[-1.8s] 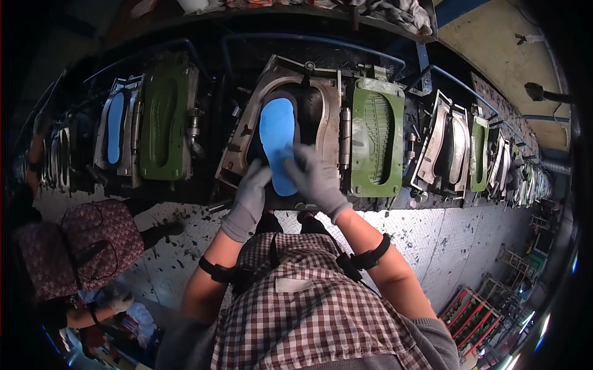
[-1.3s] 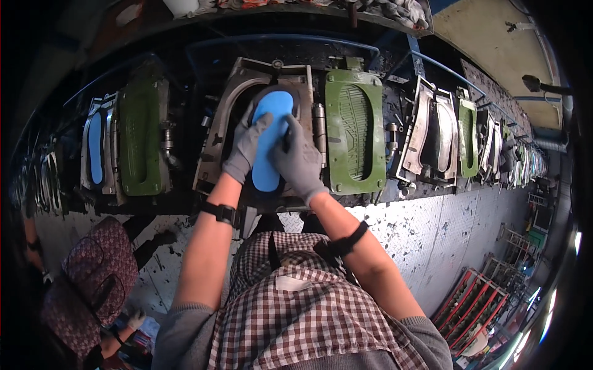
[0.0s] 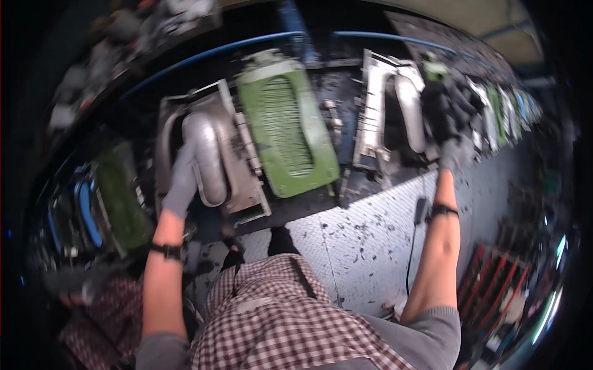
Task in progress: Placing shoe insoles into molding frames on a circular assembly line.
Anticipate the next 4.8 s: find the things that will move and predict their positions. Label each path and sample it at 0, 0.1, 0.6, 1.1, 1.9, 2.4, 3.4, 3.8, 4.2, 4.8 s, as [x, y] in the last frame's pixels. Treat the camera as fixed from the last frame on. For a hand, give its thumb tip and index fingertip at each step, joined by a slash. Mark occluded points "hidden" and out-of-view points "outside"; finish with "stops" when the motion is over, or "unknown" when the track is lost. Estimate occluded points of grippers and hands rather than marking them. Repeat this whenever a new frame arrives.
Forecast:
black sandal upper with blue insole: [443, 116] [428, 114] [265, 99] [190, 168] [194, 157] [202, 151] stops
black sandal upper with blue insole: [452, 111] [441, 108] [447, 107] [447, 107] [447, 107] [447, 107] [404, 93] [411, 135] [413, 129] [425, 108]
silver metal shoe last: [206, 157] [198, 160] [192, 194] hidden hidden hidden hidden hidden hidden hidden
silver metal shoe last: [410, 113] [410, 113] [410, 113] [410, 113] [410, 113] [410, 113] [407, 154] hidden hidden hidden
left hand: [190, 141]/[202, 135] [190, 134]/[201, 129] [190, 172]/[198, 164] [188, 198]/[207, 186] [190, 126]/[183, 114] [263, 194]/[267, 188] [398, 145]/[385, 132] [400, 159]/[392, 153] [396, 117]/[384, 100] [457, 130]/[444, 107]
right hand: [453, 135]/[457, 136] [441, 138]/[444, 136] [287, 106]/[294, 89] [196, 207]/[198, 199] [208, 147]/[208, 115] [381, 129]/[383, 116] [403, 128]/[396, 122] [415, 158]/[413, 149] [412, 131]/[411, 115] [461, 88]/[461, 80]

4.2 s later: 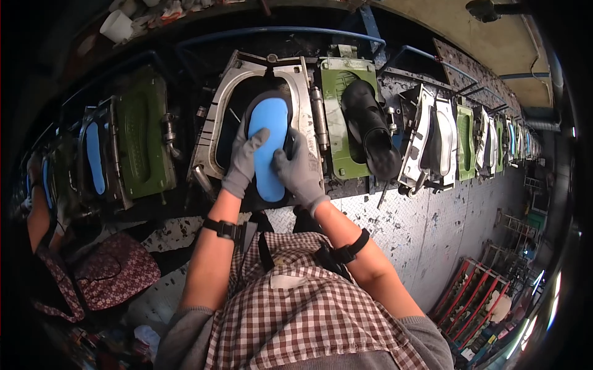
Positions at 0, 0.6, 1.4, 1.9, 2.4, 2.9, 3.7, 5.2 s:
black sandal upper with blue insole: [269, 148] [296, 121] stops
black sandal upper with blue insole: [371, 129] [371, 129] [436, 153] [462, 139] [437, 127] [431, 157] [456, 143] [456, 143]
black sandal upper with blue insole: [398, 107] [398, 107] [484, 137] [472, 144] [472, 144] [472, 144] [478, 139] [486, 151]
silver metal shoe last: [444, 143] [444, 143] [444, 143] [430, 142] [424, 168] hidden hidden hidden
left hand: [260, 132]/[256, 111] [359, 156]/[341, 122] [425, 149]/[421, 123] [432, 130]/[418, 126] [418, 151]/[424, 152] [431, 142]/[415, 131] [459, 155]/[462, 133] [485, 175]/[480, 171]
right hand: [279, 150]/[292, 129] [400, 100]/[406, 90] [481, 139]/[485, 126] [464, 160]/[461, 155] [441, 161]/[440, 150] [438, 164]/[437, 151] [475, 159]/[478, 145] [489, 175]/[488, 168]

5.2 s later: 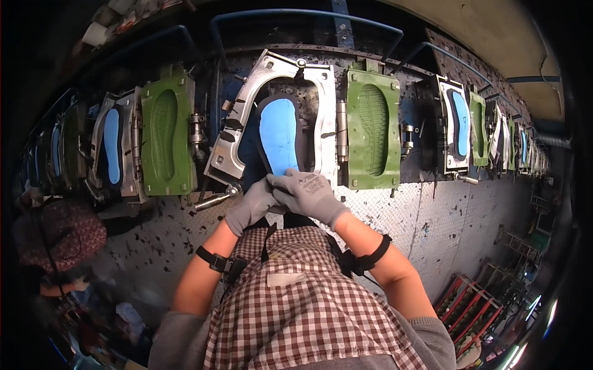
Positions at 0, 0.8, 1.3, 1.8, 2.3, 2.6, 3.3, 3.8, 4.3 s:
black sandal upper with blue insole: [280, 139] [297, 123] [297, 122] [297, 122] hidden hidden hidden hidden hidden
left hand: [287, 191]/[288, 182] [295, 100]/[286, 85] [291, 199]/[273, 187] [393, 208]/[387, 211] [463, 183]/[458, 179] [496, 216]/[493, 213] [509, 217]/[508, 216] [520, 255]/[519, 253] [521, 270]/[520, 268]
right hand: [280, 192]/[277, 176] [312, 120]/[318, 99] [420, 217]/[421, 204] [467, 270]/[466, 265] [446, 272]/[446, 272] [454, 278]/[452, 280] [510, 259]/[508, 258] [503, 276]/[502, 275] [504, 283]/[502, 283]

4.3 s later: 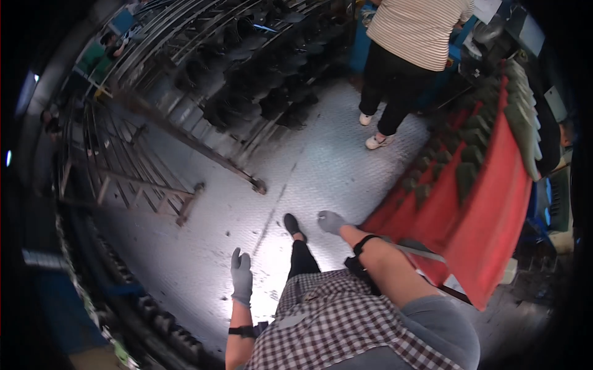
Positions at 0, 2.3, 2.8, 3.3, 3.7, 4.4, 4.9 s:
black sandal upper with blue insole: hidden [279, 120] [261, 159] [358, 229] [384, 358] outside hidden
black sandal upper with blue insole: hidden [278, 131] [263, 177] [358, 236] [347, 368] outside outside
left hand: [244, 258]/[237, 253] [188, 166]/[182, 162] [181, 175]/[179, 176] [326, 226]/[333, 226] [373, 341]/[379, 338] outside unknown
right hand: [318, 221]/[318, 216] [284, 124]/[289, 118] [267, 168]/[268, 170] [340, 232]/[344, 238] outside outside unknown

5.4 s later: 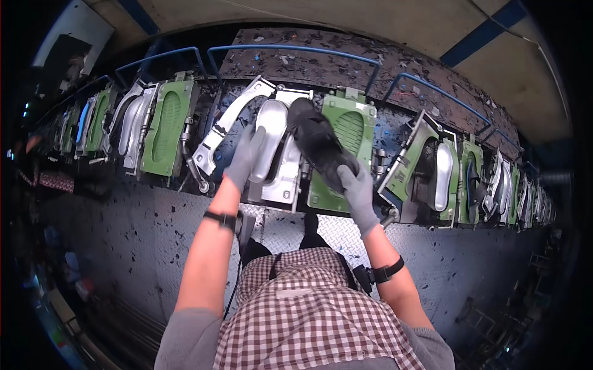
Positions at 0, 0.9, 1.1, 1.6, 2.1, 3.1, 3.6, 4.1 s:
black sandal upper with blue insole: [322, 143] [240, 138] [247, 144] [270, 135] [279, 133] stops
black sandal upper with blue insole: [473, 180] [473, 180] [473, 180] [473, 180] [468, 191] [449, 160] [442, 188] [438, 184]
silver metal shoe last: [443, 176] [443, 176] [443, 176] [443, 176] [443, 176] [429, 213] hidden hidden
left hand: [267, 130]/[261, 129] [250, 128]/[258, 128] [261, 132]/[258, 121] [268, 124]/[259, 116] [412, 184]/[413, 161] [437, 213]/[433, 200] [431, 191]/[421, 180] [453, 166]/[442, 149]
right hand: [342, 167]/[343, 154] [257, 165]/[270, 152] [266, 171]/[286, 163] [291, 158]/[298, 135] [477, 223]/[472, 228] [445, 199]/[440, 196] [453, 203]/[453, 196] [445, 191]/[448, 184]

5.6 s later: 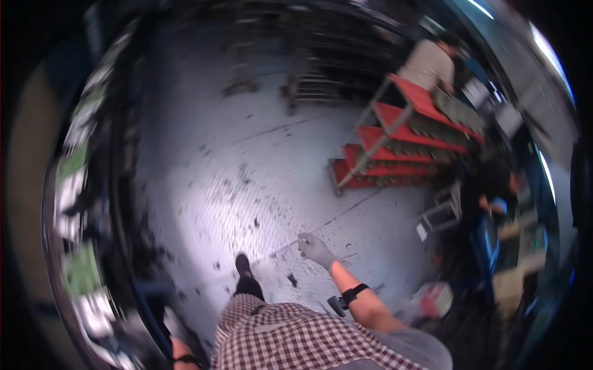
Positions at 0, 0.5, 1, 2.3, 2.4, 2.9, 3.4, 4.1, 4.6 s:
black cross-strap sandal upper: hidden hidden hidden [318, 94] [307, 86] [267, 120] [228, 227] outside hidden
black cross-strap sandal upper: hidden hidden hidden [330, 85] [319, 74] [265, 81] [184, 198] hidden hidden
pair of black sandal uppers: hidden hidden hidden [334, 97] [321, 91] [228, 83] [91, 178] [36, 238] [36, 238]
left hand: [170, 306]/[175, 303] [277, 115]/[275, 118] [318, 80]/[313, 83] [320, 94]/[318, 95] [308, 84]/[303, 84] [263, 114]/[248, 123] [217, 229]/[211, 258] outside unknown
right hand: [301, 241]/[299, 235] [333, 168]/[333, 170] [338, 108]/[338, 113] [336, 97]/[337, 103] [325, 92]/[326, 98] [235, 79]/[225, 77] [92, 164]/[90, 165] outside unknown

